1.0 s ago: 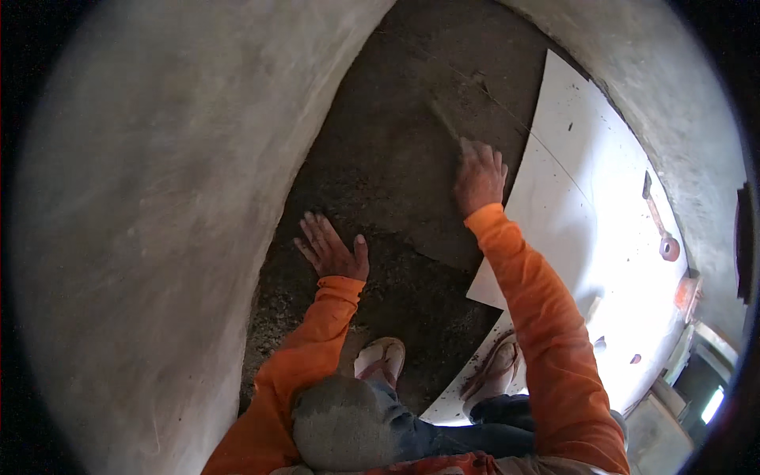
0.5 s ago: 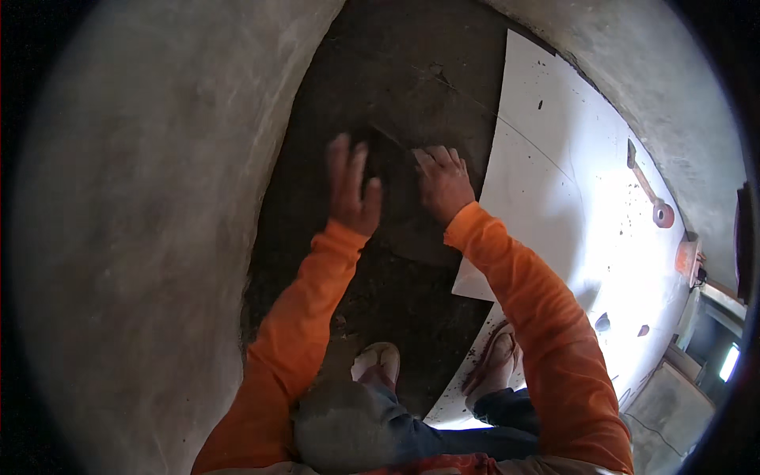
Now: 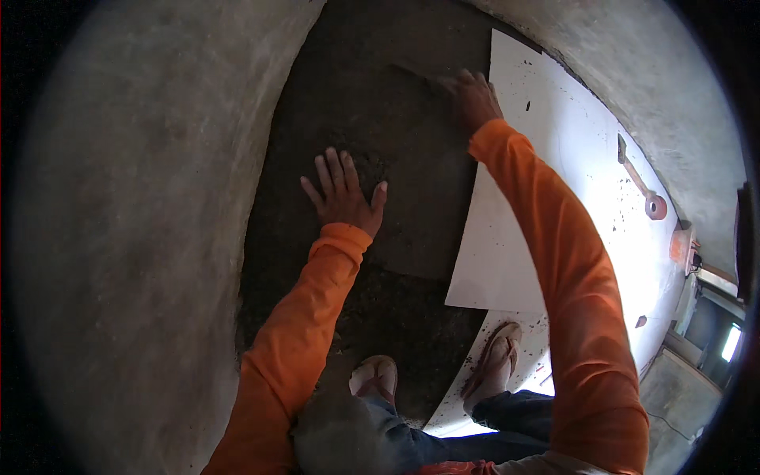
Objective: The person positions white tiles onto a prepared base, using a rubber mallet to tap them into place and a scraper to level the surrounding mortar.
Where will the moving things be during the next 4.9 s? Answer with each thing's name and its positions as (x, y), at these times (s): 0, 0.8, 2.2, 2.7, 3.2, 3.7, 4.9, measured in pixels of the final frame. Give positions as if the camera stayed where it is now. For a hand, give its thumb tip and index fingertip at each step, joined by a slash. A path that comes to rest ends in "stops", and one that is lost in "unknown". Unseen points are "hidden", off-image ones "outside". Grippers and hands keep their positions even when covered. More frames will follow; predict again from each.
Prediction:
flat metal scraper: (423, 76) (413, 120) (362, 139) (377, 130) (463, 141) (475, 124) (331, 214)
left hand: (381, 181)/(342, 151) (384, 283)/(379, 247) (328, 254)/(296, 235) (334, 248)/(297, 229) (362, 103)/(343, 77) (415, 127)/(417, 99) (324, 295)/(302, 275)
right hand: (466, 95)/(455, 75) (426, 169)/(427, 148) (395, 169)/(385, 150) (405, 158)/(397, 140) (470, 176)/(473, 162) (474, 158)/(478, 146) (359, 231)/(341, 212)

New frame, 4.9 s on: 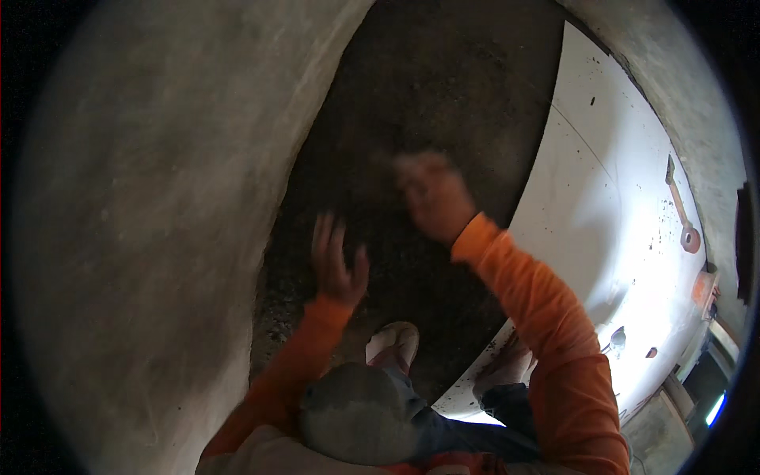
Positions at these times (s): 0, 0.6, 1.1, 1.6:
flat metal scraper: (386, 162) (358, 183) (397, 189) (455, 87)
left hand: (361, 247)/(342, 222) (354, 275)/(336, 254) (368, 196)/(327, 174) (398, 127)/(359, 97)
right hand: (412, 185)/(397, 161) (408, 207)/(392, 184) (440, 212)/(424, 185) (466, 102)/(465, 90)

